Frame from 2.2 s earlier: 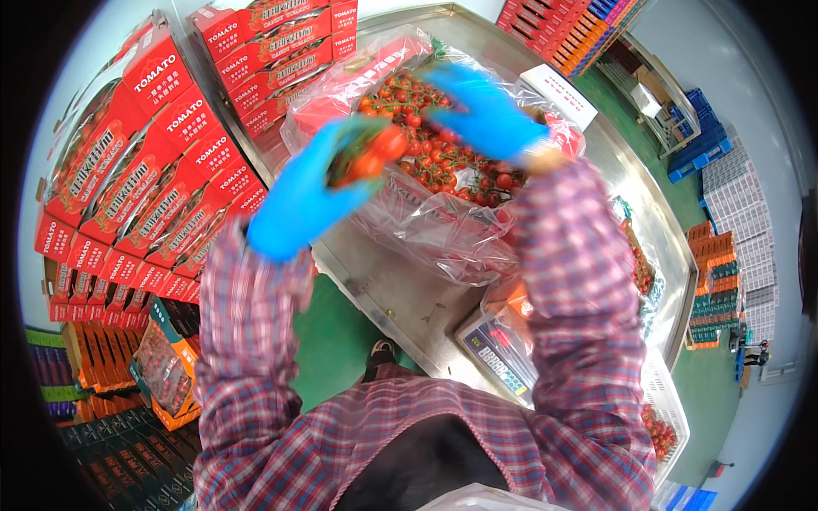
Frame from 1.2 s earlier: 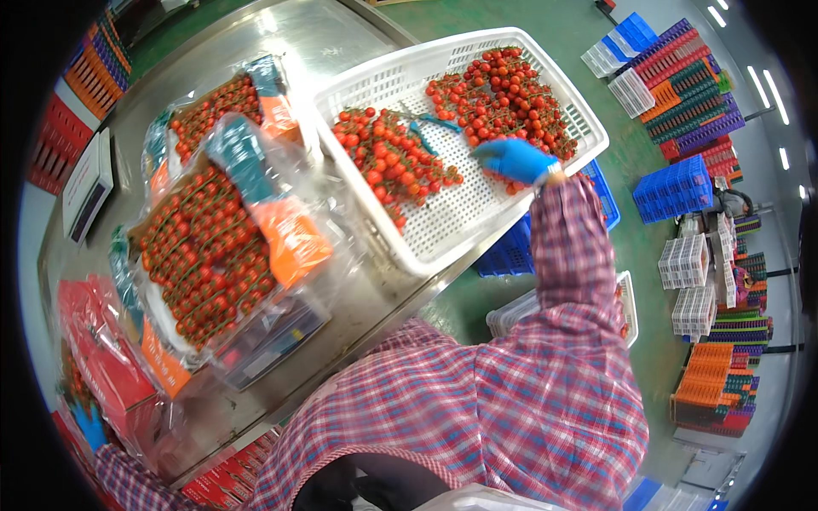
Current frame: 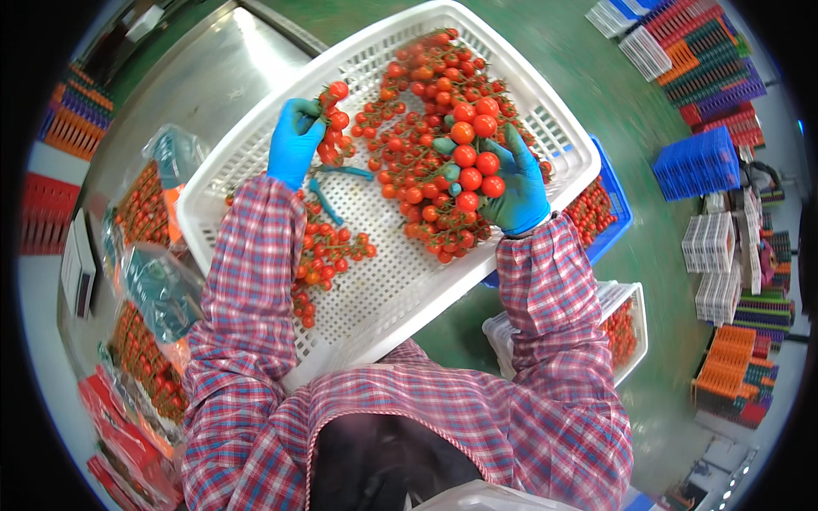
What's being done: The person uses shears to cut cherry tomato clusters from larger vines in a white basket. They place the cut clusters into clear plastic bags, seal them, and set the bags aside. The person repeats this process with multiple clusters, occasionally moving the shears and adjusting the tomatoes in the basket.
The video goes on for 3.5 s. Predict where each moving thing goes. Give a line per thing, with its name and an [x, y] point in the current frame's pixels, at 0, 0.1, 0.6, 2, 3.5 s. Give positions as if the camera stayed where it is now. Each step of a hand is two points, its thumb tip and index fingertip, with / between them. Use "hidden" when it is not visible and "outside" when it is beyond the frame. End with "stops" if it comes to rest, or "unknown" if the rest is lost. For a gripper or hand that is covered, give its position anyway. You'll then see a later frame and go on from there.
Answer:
cherry tomato cluster: [474, 153] [464, 161] [181, 325] hidden hidden
cherry tomato cluster: [334, 124] [307, 142] [182, 422] hidden hidden
left hand: [321, 119]/[321, 105] [281, 143]/[293, 120] [160, 423]/[169, 400] [129, 431]/[113, 417] [381, 141]/[377, 126]
right hand: [513, 131]/[460, 127] [502, 128]/[444, 134] [141, 317]/[151, 292] [152, 463]/[142, 449] [520, 75]/[485, 62]

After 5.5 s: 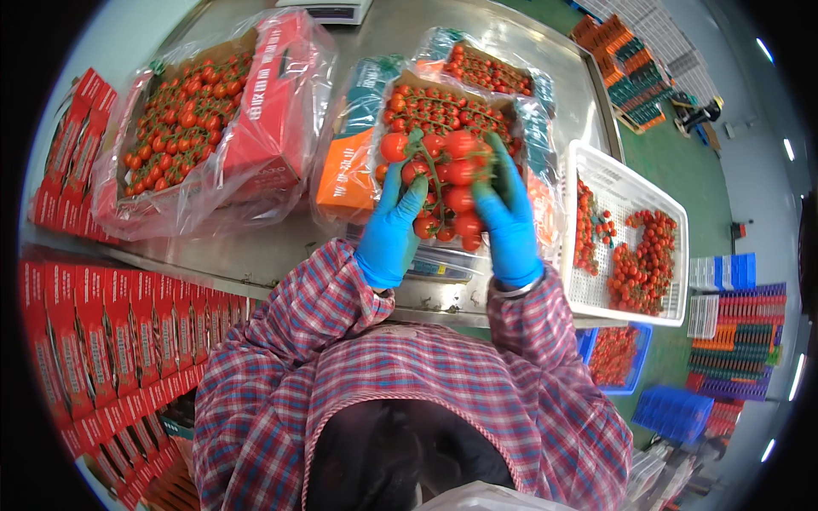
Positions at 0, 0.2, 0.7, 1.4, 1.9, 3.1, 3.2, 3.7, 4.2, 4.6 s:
cherry tomato cluster: [465, 181] [468, 166] [233, 132] hidden hidden hidden hidden hidden hidden hidden
cherry tomato cluster: [415, 181] [365, 174] [160, 292] [177, 182] [489, 147] [669, 279] [674, 292] [669, 300] [670, 295] [662, 304]
cherry tomato cluster: hidden hidden hidden hidden hidden hidden [626, 286] [634, 266] [574, 233] [571, 230]
left hand: [419, 183]/[418, 149] [345, 176]/[360, 141] [143, 313]/[147, 268] [120, 190]/[165, 148] [436, 194]/[456, 176] [627, 283]/[630, 277] [629, 287]/[632, 279] [642, 252]/[644, 258] [579, 233]/[580, 220] [577, 296]/[581, 290]
right hand: [478, 187]/[494, 144] [475, 155]/[451, 121] [247, 136]/[227, 121] [290, 97]/[255, 80] [478, 167]/[490, 113] [675, 280]/[669, 268] [681, 292]/[674, 278] [685, 307]/[673, 287] [682, 299]/[671, 281] [675, 306]/[663, 289]

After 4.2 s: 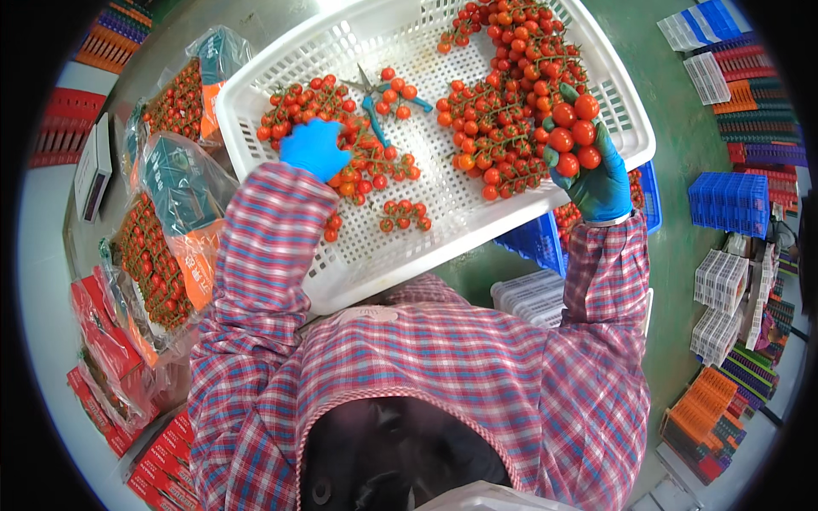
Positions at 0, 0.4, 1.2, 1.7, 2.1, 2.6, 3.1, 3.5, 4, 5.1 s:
cherry tomato cluster: [573, 133] [569, 155] [492, 132] [107, 378] [97, 381] hidden hidden hidden hidden hidden
small cherry tomato cluster: [404, 215] [421, 196] [316, 264] [179, 425] [181, 452] [139, 440] hidden hidden hidden hidden
cherry tomato cluster: hidden hidden hidden hidden hidden hidden hidden hidden [505, 121] [571, 159]
left hand: [343, 153]/[340, 130] [415, 220]/[429, 200] [318, 273]/[355, 217] [182, 425]/[170, 388] [186, 454]/[175, 428] [149, 439]/[132, 421] [99, 330]/[81, 307] [102, 331]/[87, 316] [80, 365]/[71, 347] [441, 86]/[443, 75]
right hand: [608, 129]/[564, 99] [600, 147]/[558, 121] [530, 115]/[475, 108] [105, 393]/[90, 354] [100, 385]/[88, 377] [106, 337]/[106, 332] [102, 372]/[90, 365] [161, 379]/[145, 361] [522, 123]/[508, 108] [601, 161]/[565, 129]

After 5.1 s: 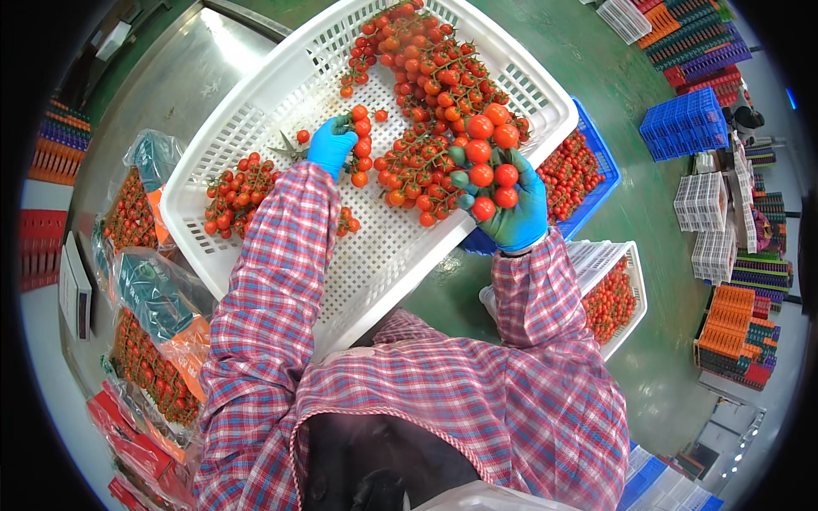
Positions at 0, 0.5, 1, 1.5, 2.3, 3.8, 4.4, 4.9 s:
teal-handled shears: [299, 155] [299, 155] [299, 155] [299, 155] [299, 155] [358, 326] [352, 194] hidden
cherry tomato cluster: [489, 160] [427, 134] [415, 156] [276, 280] [249, 279] [231, 289] [254, 277] [185, 312]
cherry tomato cluster: [360, 144] [293, 225] [240, 314] [290, 325] [241, 330] [239, 338] [258, 328] [197, 401]
left hand: [355, 130]/[355, 118] [246, 210]/[286, 170] [198, 309]/[221, 264] [272, 336]/[285, 263] [281, 346]/[209, 282] [243, 344]/[222, 292] [254, 325]/[245, 272] [169, 398]/[168, 364]
right hand: [521, 149]/[473, 133] [453, 126]/[411, 95] [438, 159]/[410, 152] [282, 275]/[208, 299] [253, 322]/[255, 239] [342, 398]/[295, 371] [334, 247]/[332, 219] [176, 311]/[174, 294]

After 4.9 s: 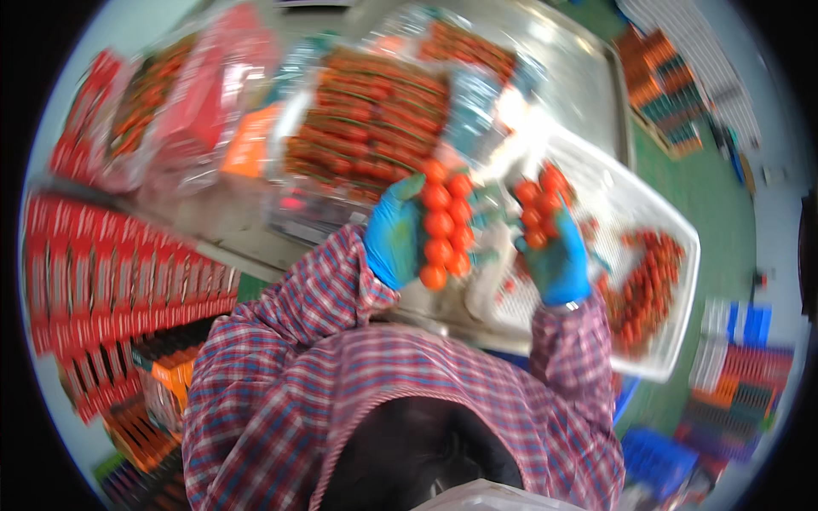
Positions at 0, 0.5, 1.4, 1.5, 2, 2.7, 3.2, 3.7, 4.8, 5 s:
cherry tomato cluster: [542, 204] [168, 67] hidden hidden hidden hidden hidden hidden hidden hidden
cherry tomato cluster: [445, 224] [208, 266] [184, 156] [241, 152] [397, 182] [517, 267] [505, 257] stops
cherry tomato cluster: hidden hidden hidden hidden hidden hidden [605, 292] [608, 300] [610, 286] [598, 265]
left hand: [429, 179]/[473, 178] [146, 239]/[163, 230] [95, 184]/[138, 139] [127, 168]/[173, 134] [371, 179]/[403, 171] [366, 198]/[402, 181] [484, 197]/[506, 186] [619, 313]/[627, 298] [614, 295]/[618, 274] [610, 233]/[610, 248]
right hand: [565, 209]/[541, 184] [172, 66]/[165, 57] [134, 187]/[134, 119] [178, 178]/[190, 108] [348, 196]/[351, 142] [517, 270]/[520, 255] [614, 296]/[610, 285] [621, 308]/[624, 288] [643, 316]/[645, 303] [596, 268]/[596, 254]

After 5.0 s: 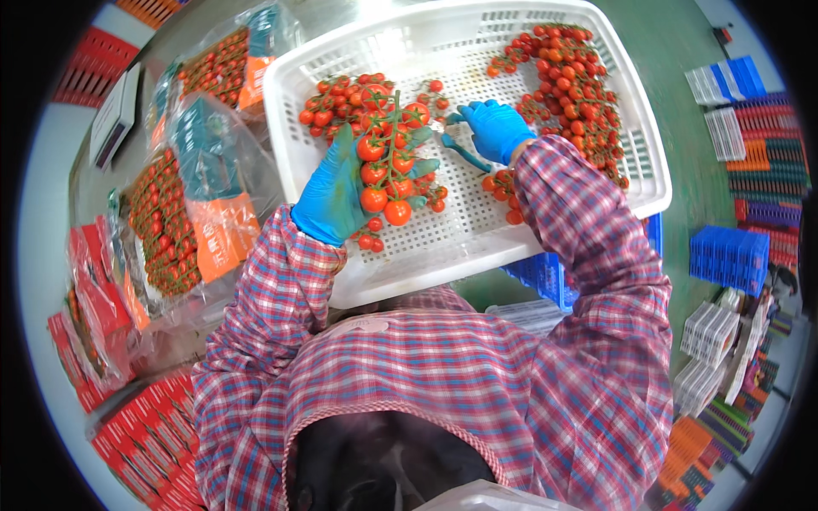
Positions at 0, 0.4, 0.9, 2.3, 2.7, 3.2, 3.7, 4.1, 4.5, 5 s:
teal-handled shears: [447, 130] [450, 169] [417, 155] [428, 152] stops
cherry tomato cluster: [387, 160] [332, 172] [112, 296] hidden hidden hidden hidden hidden hidden hidden
cherry tomato cluster: hidden hidden hidden [513, 183] [473, 191] [473, 165] [395, 203] [162, 307] [176, 273] [173, 274]
left hand: [346, 122]/[405, 119] [256, 145]/[343, 126] [101, 307]/[102, 278] [93, 277]/[87, 235] [480, 189]/[495, 173] [455, 192]/[475, 156] [383, 234]/[388, 187] [162, 314]/[144, 267] [167, 291]/[178, 260] [171, 256]/[175, 237]
right hand: [475, 129]/[464, 113] [493, 191]/[461, 170] [453, 159]/[432, 141] [531, 181]/[515, 168] [498, 170]/[478, 154] [555, 115]/[551, 100] [507, 148]/[489, 111] [322, 263]/[296, 253] [204, 327]/[187, 323] [165, 265]/[159, 263]

